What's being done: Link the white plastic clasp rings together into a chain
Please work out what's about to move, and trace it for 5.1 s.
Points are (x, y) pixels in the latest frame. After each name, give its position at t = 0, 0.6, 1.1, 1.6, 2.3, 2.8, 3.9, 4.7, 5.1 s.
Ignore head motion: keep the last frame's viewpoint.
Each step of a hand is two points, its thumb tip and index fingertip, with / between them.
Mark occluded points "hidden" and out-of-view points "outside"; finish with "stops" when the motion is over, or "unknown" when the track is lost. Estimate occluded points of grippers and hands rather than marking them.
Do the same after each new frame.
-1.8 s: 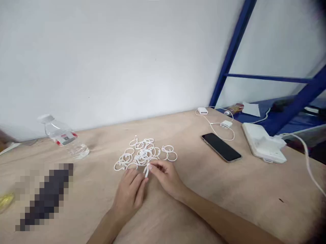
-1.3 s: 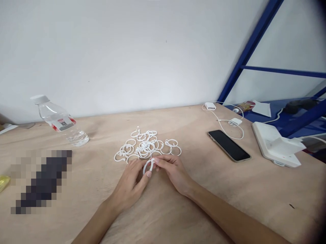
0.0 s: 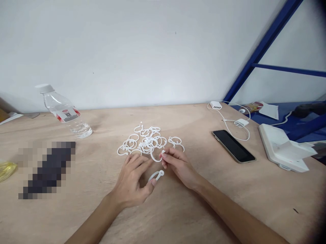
white plastic clasp ring: (155, 178) (164, 193) stops
white plastic clasp ring: (156, 155) (149, 166) (150, 168) (145, 171) (142, 167) (143, 168) (147, 178) stops
white plastic clasp ring: hidden hidden hidden (136, 154) (136, 154) (136, 154) (137, 156) (154, 167) (146, 169)
left hand: (155, 176)/(158, 164) (143, 163)/(145, 163) (147, 167)/(147, 163) (149, 166)/(143, 175) (146, 162)/(138, 173) (146, 163)/(139, 174) (141, 162)/(142, 164) (152, 171)/(152, 165) (150, 171)/(145, 177)
right hand: (162, 153)/(160, 158) (158, 155)/(155, 164) (155, 160)/(156, 159) (153, 162)/(150, 168) (150, 162)/(152, 169) (151, 161)/(154, 169) (156, 158)/(154, 160) (150, 163)/(146, 163) (156, 163)/(147, 164)

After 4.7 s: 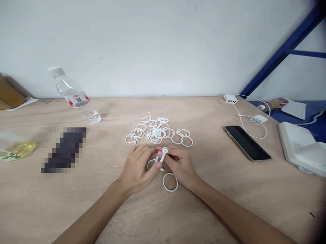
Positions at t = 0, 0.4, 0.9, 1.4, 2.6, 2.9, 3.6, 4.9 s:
white plastic clasp ring: (162, 157) (154, 158) (155, 158) (154, 159) (154, 164) stops
white plastic clasp ring: (177, 138) (177, 138) (177, 138) (177, 138) (177, 138) (161, 146) (154, 158) (153, 159)
left hand: (160, 160)/(160, 155) (159, 160)/(153, 165) (159, 159)/(152, 166) (157, 159)/(150, 164) (159, 163)/(159, 169) (154, 153)/(158, 153) (159, 160)/(159, 156) (157, 158)/(158, 153)
right hand: (159, 152)/(154, 153) (165, 153)/(156, 154) (162, 150)/(158, 156) (160, 155)/(157, 151) (174, 143)/(174, 140) (164, 153)/(163, 155) (159, 152)/(159, 158) (175, 144)/(180, 144)

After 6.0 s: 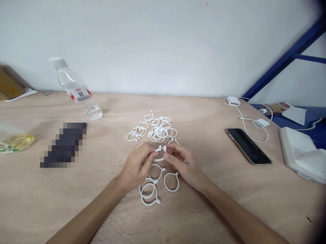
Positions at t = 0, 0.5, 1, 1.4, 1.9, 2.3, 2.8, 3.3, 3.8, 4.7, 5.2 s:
white plastic clasp ring: (160, 154) (157, 156) (155, 160) (153, 165) (153, 165) hidden hidden hidden hidden hidden hidden
white plastic clasp ring: (174, 146) (174, 146) (174, 146) (175, 143) (153, 154) (156, 156) (156, 157) (155, 164) (164, 159) stops
white plastic clasp ring: hidden hidden hidden hidden hidden hidden hidden hidden (162, 135) (154, 145) (156, 149)
left hand: (155, 152)/(155, 158) (159, 156)/(155, 156) (159, 156)/(152, 163) (161, 158)/(162, 158) (151, 148)/(151, 159) (157, 156)/(155, 154) (157, 157)/(150, 164) (157, 166)/(156, 166) (161, 161)/(160, 158) (155, 150)/(155, 147) (155, 153)/(156, 150)
right hand: (164, 153)/(163, 152) (165, 151)/(162, 157) (161, 153)/(160, 161) (173, 148)/(172, 151) (155, 160)/(152, 158) (159, 154)/(160, 156) (163, 154)/(158, 156) (164, 146)/(162, 149) (159, 137)/(159, 139) (157, 154)/(152, 156) (159, 151)/(156, 150)

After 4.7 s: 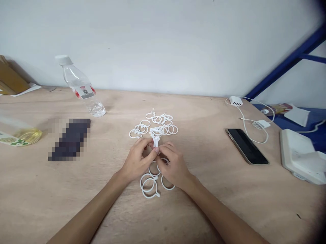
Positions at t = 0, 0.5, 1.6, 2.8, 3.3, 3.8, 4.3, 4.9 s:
white plastic clasp ring: (155, 143) (156, 147) (156, 148) (155, 149) (157, 150) (160, 162) (164, 167) (164, 167)
white plastic clasp ring: (157, 140) (153, 141) (161, 141) (168, 139) (170, 139) (169, 139) (162, 145) (160, 149)
left hand: (156, 148)/(157, 145) (157, 151)/(158, 148) (157, 151)/(157, 146) (158, 151)/(158, 146) (161, 152)/(161, 150) (161, 159)/(163, 158) (159, 151)/(161, 150) (159, 155)/(159, 160)
right hand: (158, 151)/(153, 153) (160, 148)/(157, 148) (162, 148)/(161, 154) (172, 143)/(169, 133) (164, 144)/(163, 145) (174, 142)/(173, 142) (168, 144)/(167, 147) (162, 143)/(160, 142)

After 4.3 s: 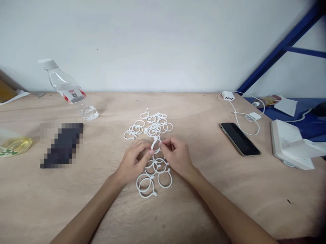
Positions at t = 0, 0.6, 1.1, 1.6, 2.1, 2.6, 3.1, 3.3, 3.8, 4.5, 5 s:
white plastic clasp ring: (155, 144) (154, 148) (151, 147) (151, 148) (146, 161) (147, 165) stops
white plastic clasp ring: hidden hidden hidden hidden (155, 134) (150, 137) (151, 145) (149, 143) (151, 149) (157, 158) (157, 158)
white plastic clasp ring: hidden hidden hidden hidden hidden hidden hidden hidden (151, 135) (148, 140) (145, 144)
left hand: (153, 151)/(155, 149) (153, 155)/(154, 159) (153, 151)/(157, 143) (154, 153)/(156, 143) (154, 154)/(155, 142) (143, 141)/(150, 140) (151, 149)/(154, 142) (151, 147)/(153, 143) (155, 153)/(154, 151) (146, 146)/(146, 132) (140, 138)/(151, 144)
right hand: (162, 143)/(162, 146) (155, 142)/(154, 141) (157, 142)/(155, 141) (160, 140)/(157, 141) (157, 138)/(155, 136) (152, 142)/(153, 141) (151, 151)/(152, 151) (153, 148)/(160, 152) (155, 143)/(151, 146) (153, 140)/(150, 142) (150, 145)/(145, 143)

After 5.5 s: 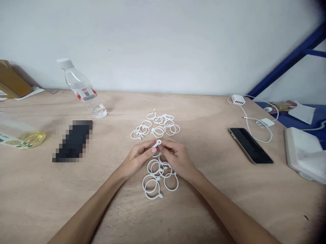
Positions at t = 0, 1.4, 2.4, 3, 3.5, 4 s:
white plastic clasp ring: (159, 131) (160, 134) (156, 149) (155, 149) (153, 153) hidden
white plastic clasp ring: hidden (155, 138) (155, 138) (155, 138) (157, 135) (154, 145)
left hand: (158, 148)/(165, 145) (151, 141)/(151, 134) (160, 151)/(162, 147) (159, 151)/(162, 148) (154, 147)/(150, 135) (156, 153)/(154, 138)
right hand: (160, 147)/(153, 144) (164, 132)/(168, 137) (156, 141)/(156, 144) (158, 137)/(157, 143) (160, 132)/(160, 135) (154, 146)/(156, 153)

